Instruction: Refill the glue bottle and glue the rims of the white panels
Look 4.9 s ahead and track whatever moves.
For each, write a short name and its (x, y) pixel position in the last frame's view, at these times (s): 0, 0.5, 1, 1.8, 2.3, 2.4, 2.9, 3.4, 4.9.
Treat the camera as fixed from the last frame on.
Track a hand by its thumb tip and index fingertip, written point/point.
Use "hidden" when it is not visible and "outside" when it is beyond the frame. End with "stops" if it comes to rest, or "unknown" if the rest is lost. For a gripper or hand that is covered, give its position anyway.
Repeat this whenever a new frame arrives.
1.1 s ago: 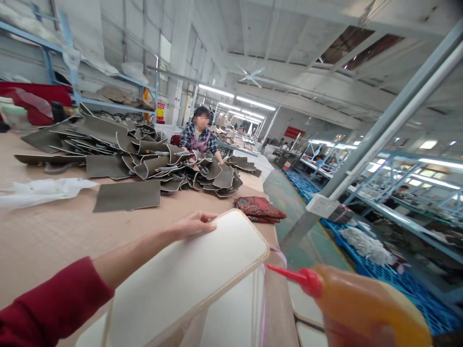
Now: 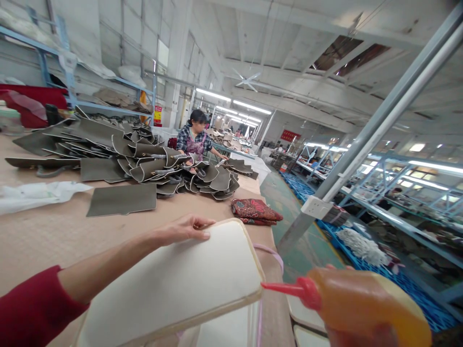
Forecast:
white rounded panel: (174, 287) (169, 300) (173, 305) (173, 284) (211, 296) (214, 304) (221, 318) (214, 298) (219, 286)
amber glue bottle with red nozzle: (359, 291) (350, 272) (342, 280) (348, 310) (355, 308) (357, 315) (358, 315) (351, 314) hidden
left hand: (212, 240)/(222, 232) (209, 265)/(222, 259) (213, 262)/(225, 258) (208, 241)/(219, 236) (217, 240)/(216, 233) (215, 257)/(215, 248) (206, 300)/(214, 286) (215, 247)/(218, 238) (220, 238)/(222, 236)

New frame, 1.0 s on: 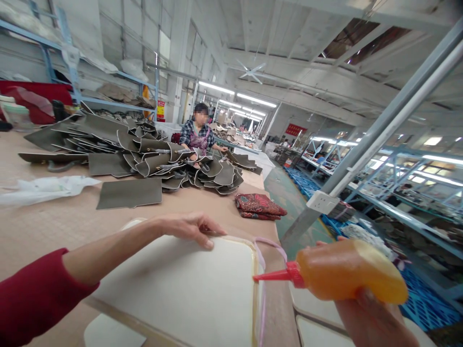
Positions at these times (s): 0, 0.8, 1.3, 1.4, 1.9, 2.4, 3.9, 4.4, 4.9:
white rounded panel: (181, 291) (181, 272) (216, 284) (219, 291) (226, 304) (219, 286) (224, 275) (224, 272) (224, 265)
amber glue bottle with red nozzle: (347, 272) (352, 301) (360, 299) (361, 305) (362, 306) (356, 305) hidden hidden (346, 321)
left hand: (219, 252)/(230, 248) (213, 233)/(224, 228) (221, 232)/(221, 226) (220, 248)/(220, 240) (212, 288)/(219, 275) (220, 239)/(222, 231) (224, 230)/(227, 228) (222, 229)/(224, 227) (221, 225)/(221, 219)
right hand: (354, 278)/(344, 249) (359, 311)/(352, 273) (378, 304)/(355, 273) (377, 308)/(354, 278) (383, 312)/(360, 285) (369, 317)/(356, 281) unknown

